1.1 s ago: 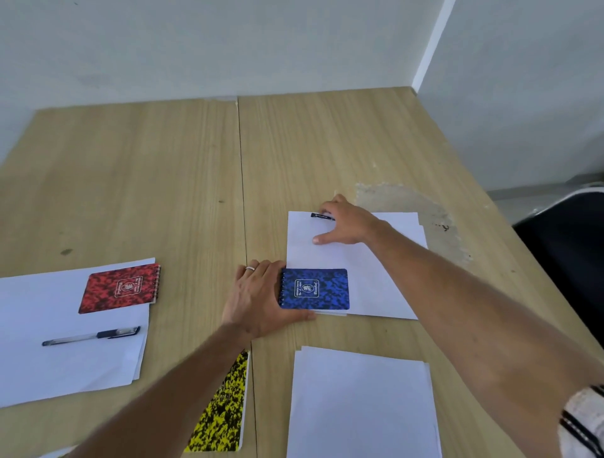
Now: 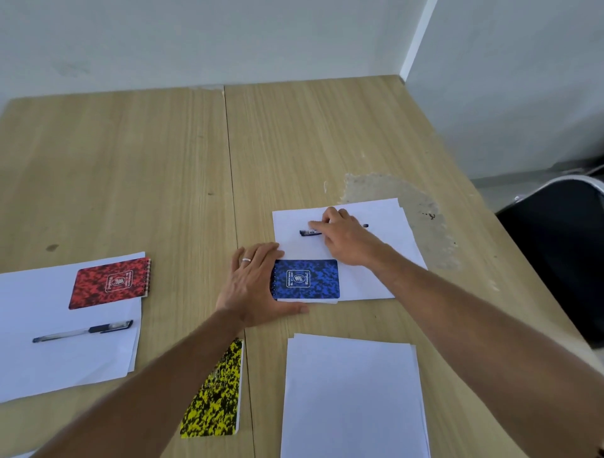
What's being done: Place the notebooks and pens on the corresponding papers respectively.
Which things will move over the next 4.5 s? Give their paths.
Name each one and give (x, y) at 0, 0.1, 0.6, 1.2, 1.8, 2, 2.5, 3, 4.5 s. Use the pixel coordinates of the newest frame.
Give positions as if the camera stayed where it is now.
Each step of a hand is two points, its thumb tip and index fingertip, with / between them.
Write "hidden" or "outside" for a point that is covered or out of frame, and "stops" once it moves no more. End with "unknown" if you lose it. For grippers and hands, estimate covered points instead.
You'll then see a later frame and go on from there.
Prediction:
yellow and black spiral notebook: (215, 392) (215, 392) (215, 392) (201, 418) (137, 449) outside outside outside outside
clear ballpoint pen: hidden hidden outside outside outside outside outside outside (413, 424)
stack of white paper: (354, 404) (354, 404) (354, 404) (354, 404) (354, 404) (354, 404) (354, 404) (354, 404) (344, 457)
left hand: (309, 308)/(281, 254) (309, 309)/(281, 255) (217, 342)/(223, 325) (186, 423)/(196, 421) (126, 414)/(174, 421) outside/(131, 442) outside outside (231, 435)/(244, 419)
right hand: (328, 234)/(314, 222) (332, 236)/(319, 220) (235, 423)/(254, 403) outside/(213, 401) outside outside outside outside outside/(411, 448)

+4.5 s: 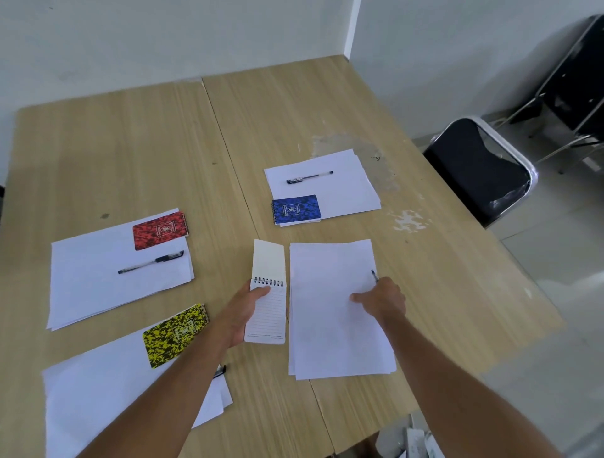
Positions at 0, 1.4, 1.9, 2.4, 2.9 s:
yellow and black spiral notebook: (267, 302) (263, 267) (284, 315) (339, 304) (358, 308)
clear ballpoint pen: (376, 278) hidden hidden (365, 220) (362, 254)
stack of white paper: (338, 308) (326, 320) (339, 312) (376, 260) (376, 260)
left hand: (269, 289)/(274, 284) (231, 289)/(244, 277) (267, 313)/(275, 299) (331, 317)/(316, 311) (351, 324)/(325, 290)
right hand: (350, 297)/(376, 290) (341, 288)/(329, 281) (346, 289)/(334, 283) (348, 226)/(342, 220) (362, 258)/(345, 256)

